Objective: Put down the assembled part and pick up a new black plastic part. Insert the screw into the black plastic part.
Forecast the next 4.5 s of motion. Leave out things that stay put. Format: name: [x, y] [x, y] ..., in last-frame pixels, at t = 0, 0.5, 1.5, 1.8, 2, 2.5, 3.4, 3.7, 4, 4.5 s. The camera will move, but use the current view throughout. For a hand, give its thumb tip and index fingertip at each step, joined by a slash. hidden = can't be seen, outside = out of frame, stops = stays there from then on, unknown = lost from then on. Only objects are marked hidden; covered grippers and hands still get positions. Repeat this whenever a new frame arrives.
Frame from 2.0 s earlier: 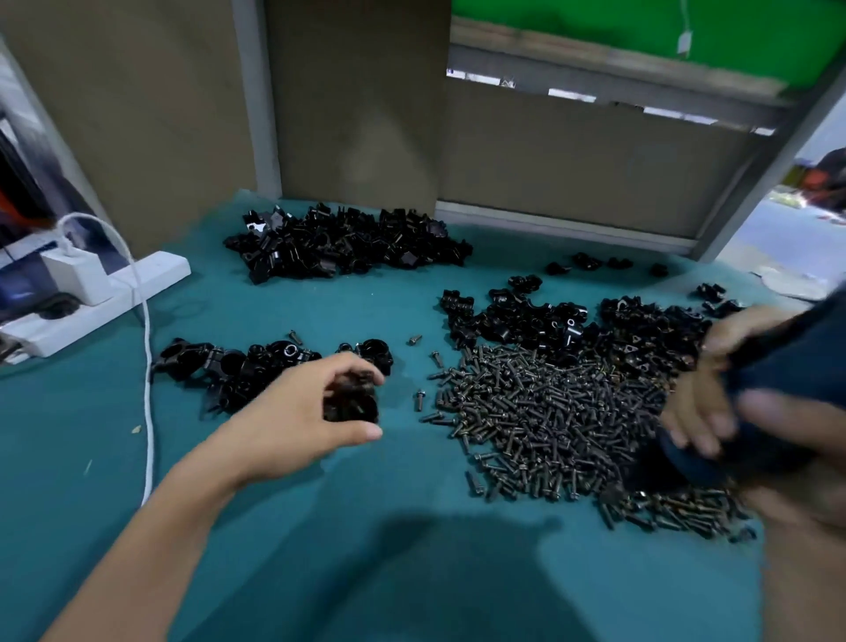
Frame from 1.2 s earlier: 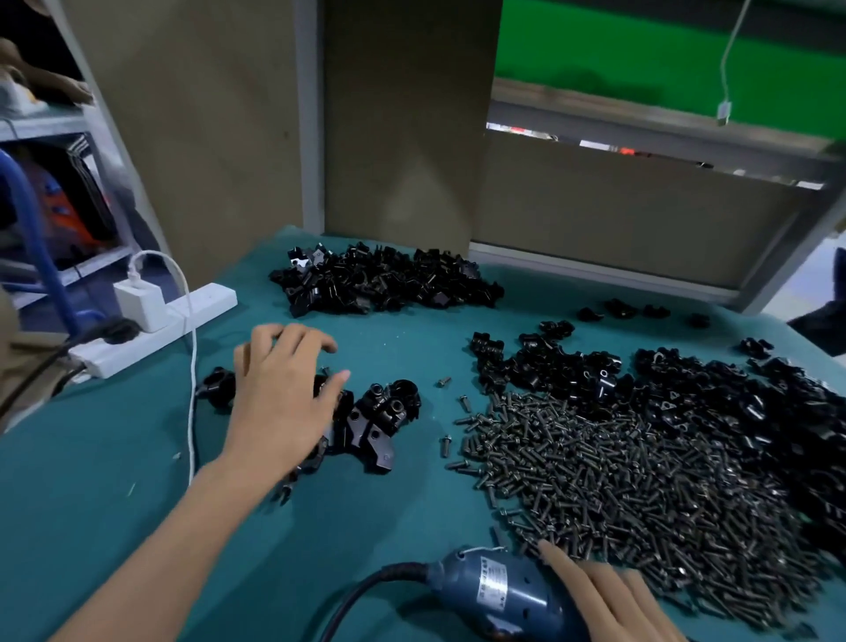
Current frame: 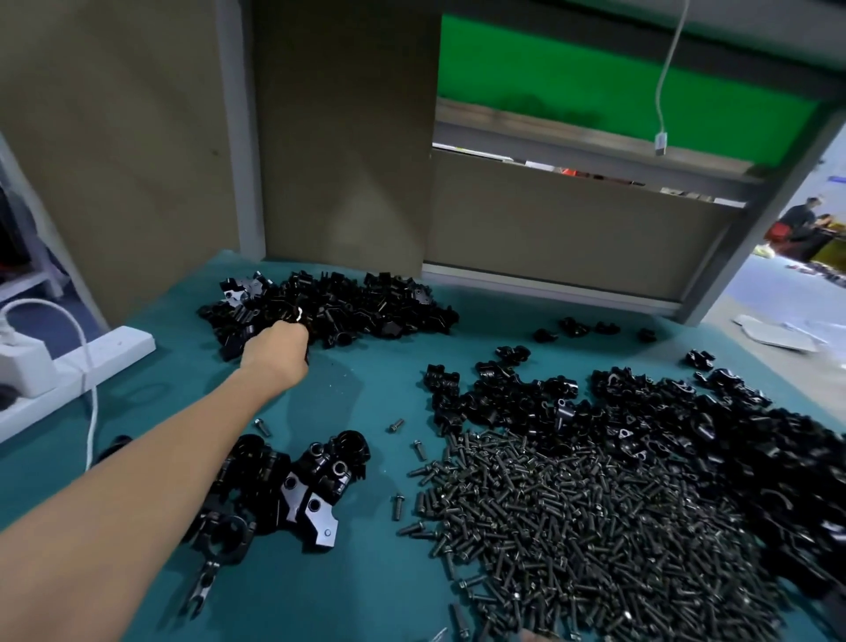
black plastic clamp body: hidden hidden [417, 468] [422, 467] [419, 472] [421, 471] [430, 484] [425, 484] stops
small black plastic clamp cap: hidden hidden hidden hidden hidden [471, 385] [460, 444] [451, 447] [449, 441] [431, 456]

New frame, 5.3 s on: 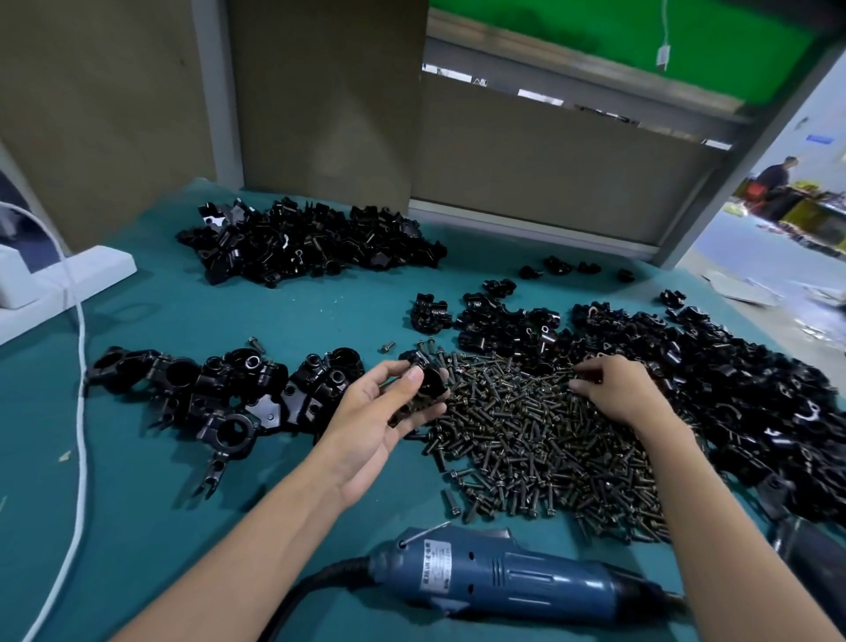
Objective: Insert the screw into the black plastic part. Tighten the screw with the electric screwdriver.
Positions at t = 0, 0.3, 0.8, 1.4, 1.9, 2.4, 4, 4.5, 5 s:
blue electric screwdriver: [509, 582] [509, 582] [509, 582] [509, 582] [509, 582] [509, 582] [672, 351] [603, 369] [601, 369]
black plastic clamp body: [420, 389] [423, 393] [425, 394] [424, 393] [413, 381] [420, 386] [401, 395] [390, 401] [392, 411]
small black plastic clamp cap: [426, 367] [428, 371] [430, 374] [430, 373] [424, 364] [432, 369] [417, 389] [404, 397] [406, 408]
dark metal screw: hidden [572, 374] [584, 343] [425, 374] [422, 353] [427, 356] [412, 372] [400, 381] [400, 394]
dark metal screw: hidden hidden hidden hidden [449, 359] [447, 377] hidden hidden hidden
left hand: [416, 372]/[426, 370] [421, 375]/[432, 374] [426, 378]/[434, 377] [425, 380]/[432, 378] [409, 363]/[427, 361] [415, 370]/[430, 370] [434, 416]/[435, 369] [416, 427]/[428, 374] [414, 443]/[424, 388]
right hand: [571, 385]/[577, 374] [580, 376]/[577, 377] [584, 331]/[574, 337] [453, 362]/[434, 351] [463, 356]/[463, 347] [463, 379]/[449, 370] [832, 487]/[823, 486] [611, 330]/[596, 341] [606, 332]/[592, 341]

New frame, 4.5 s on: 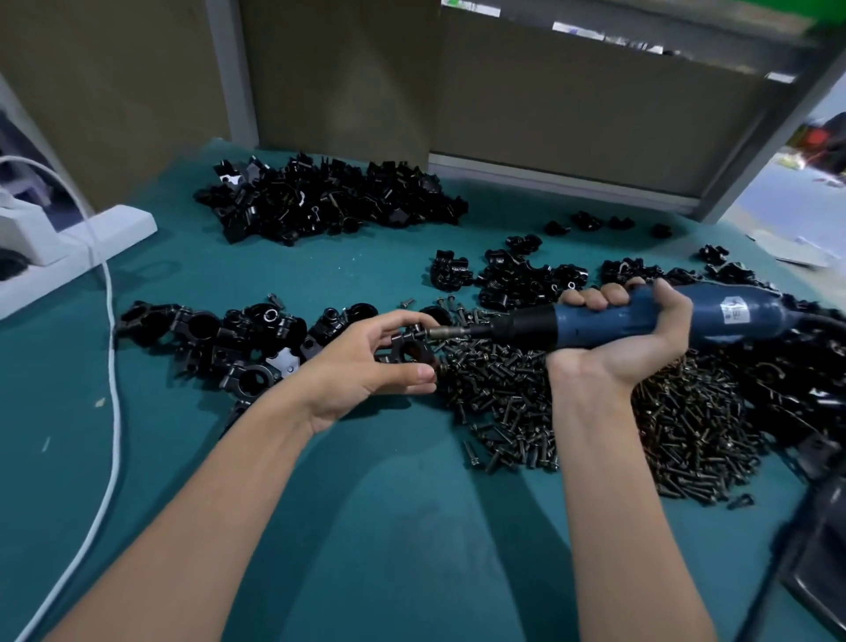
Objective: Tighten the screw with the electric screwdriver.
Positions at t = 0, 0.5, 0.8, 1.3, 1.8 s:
blue electric screwdriver: [634, 318] [632, 318] [634, 321] [623, 323] [617, 324]
small black plastic clamp cap: [422, 351] [424, 363] stops
dark metal screw: [418, 335] [418, 348] [416, 349] [413, 353] [410, 354]
left hand: [434, 381]/[446, 328] [432, 397]/[442, 343] [434, 399]/[445, 351] [426, 404]/[437, 364] [427, 405]/[436, 365]
right hand: [645, 279]/[628, 291] [640, 282]/[624, 291] [643, 285]/[625, 295] [625, 295]/[616, 300] [619, 294]/[610, 299]

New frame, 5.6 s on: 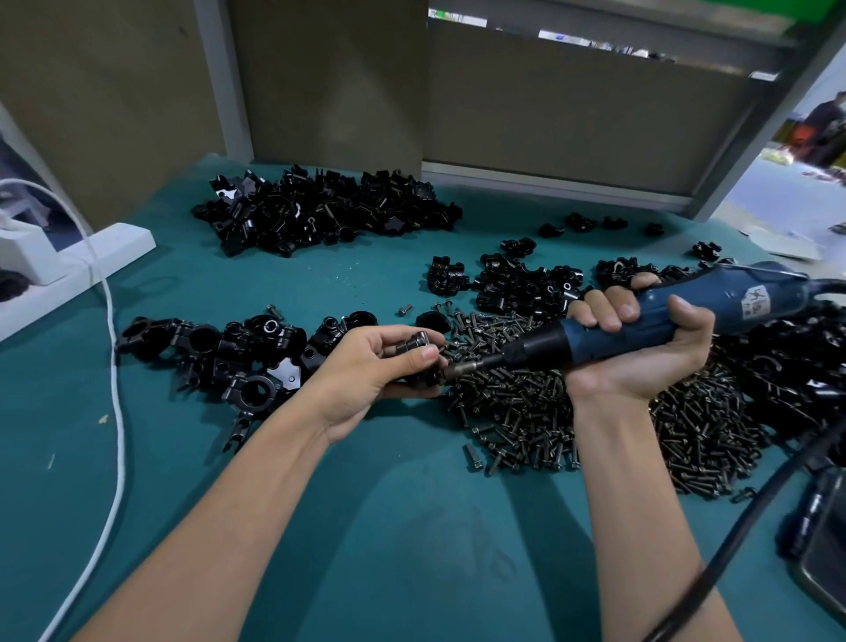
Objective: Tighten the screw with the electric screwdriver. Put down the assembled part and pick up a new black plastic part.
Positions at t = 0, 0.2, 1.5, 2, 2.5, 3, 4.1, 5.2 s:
blue electric screwdriver: [654, 318] [651, 319] hidden [608, 445] [572, 474] [540, 501] stops
black plastic clamp body: [415, 369] [414, 369] [424, 383] [409, 376] [369, 406] [369, 406] [369, 406] hidden
small black plastic clamp cap: [431, 367] [430, 367] [441, 380] [409, 377] [382, 373] [382, 373] hidden hidden
dark metal screw: [443, 372] [441, 372] [448, 392] hidden hidden hidden hidden hidden
black plastic clamp body: hidden hidden hidden hidden hidden hidden [423, 276] [441, 327]
left hand: [435, 358]/[445, 342] [432, 351]/[440, 343] [447, 370]/[459, 365] [416, 370]/[425, 344] unknown

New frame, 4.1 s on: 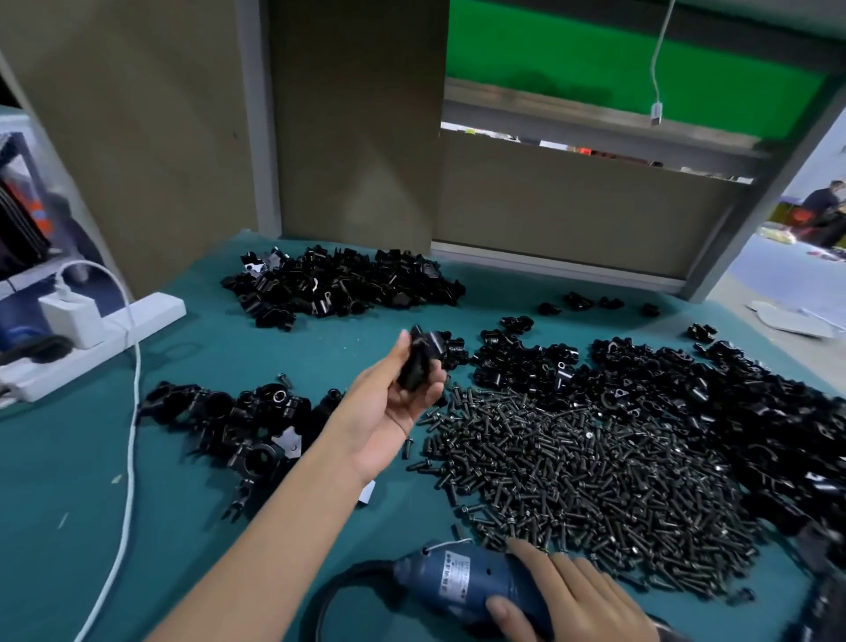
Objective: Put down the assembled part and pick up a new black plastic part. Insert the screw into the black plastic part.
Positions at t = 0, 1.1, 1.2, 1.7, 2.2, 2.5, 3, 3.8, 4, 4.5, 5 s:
black plastic clamp body: [419, 360] [436, 406] [428, 399] [428, 407] [432, 411] [437, 409] stops
small black plastic clamp cap: hidden [487, 359] [483, 354] [433, 380] [440, 392] [442, 392] [450, 398] stops
dark metal screw: hidden hidden hidden hidden hidden hidden [568, 408] [459, 384] [443, 389] stops
left hand: [409, 341]/[439, 351] [436, 406]/[451, 387] [425, 393]/[442, 379] [423, 389]/[443, 386] [425, 394]/[434, 386] [426, 393]/[442, 389] [434, 402]/[446, 399] [434, 401]/[442, 397] [436, 401]/[442, 395] [427, 395]/[438, 390] [431, 399]/[441, 399]
right hand: [492, 570]/[503, 561] [487, 376]/[496, 368] [477, 363]/[485, 347] [435, 393]/[436, 368] [424, 423]/[438, 385] [474, 386]/[463, 372] [568, 415]/[567, 407] [460, 385]/[457, 373] [449, 386]/[448, 374] [510, 389]/[498, 350] [596, 432]/[594, 426]

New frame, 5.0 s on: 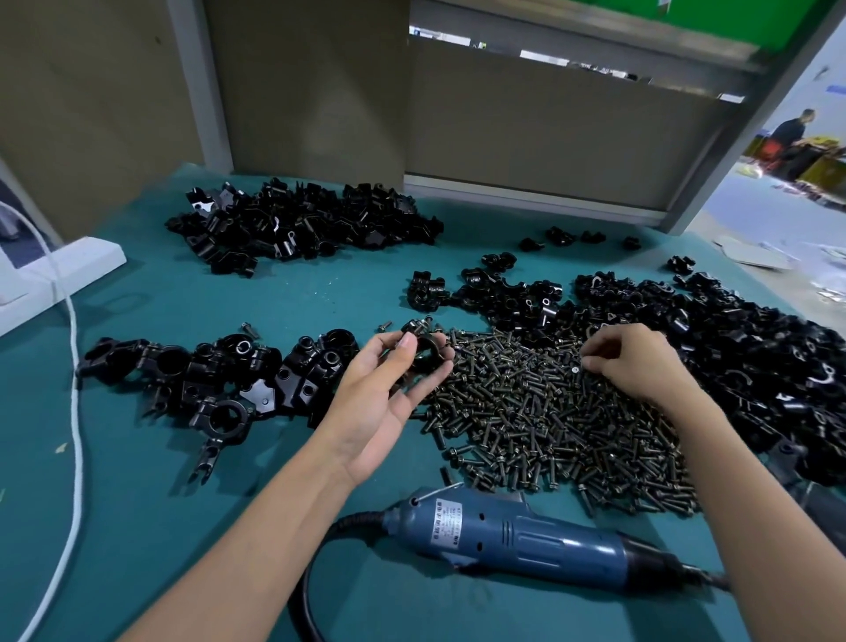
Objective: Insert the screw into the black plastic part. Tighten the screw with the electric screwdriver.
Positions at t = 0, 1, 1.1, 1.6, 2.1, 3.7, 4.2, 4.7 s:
blue electric screwdriver: [520, 543] [520, 543] [520, 543] [520, 543] [520, 543] [575, 535] [606, 430] [635, 333]
black plastic clamp body: [422, 355] [422, 358] [423, 358] [421, 358] [414, 354] [390, 347] [387, 354] [394, 368]
small black plastic clamp cap: [430, 340] [429, 344] [431, 343] [430, 343] [425, 341] [402, 336] [401, 345] [409, 361]
dark metal screw: [420, 328] [420, 329] [421, 329] [422, 329] [414, 325] [393, 326] [389, 335] [410, 353]
dark metal screw: hidden hidden [608, 359] [462, 337] [440, 345] [417, 345] [414, 357] hidden
left hand: [414, 340]/[424, 340] [417, 341]/[428, 344] [417, 342]/[428, 345] [410, 338]/[431, 336] [401, 327]/[426, 327] [425, 356]/[416, 322] [426, 377]/[419, 344] [430, 393]/[430, 354]
right hand: [581, 365]/[580, 360] [611, 368]/[604, 368] [600, 361]/[599, 360] [469, 341]/[469, 319] [447, 348]/[424, 324] [545, 532]/[530, 445] unknown

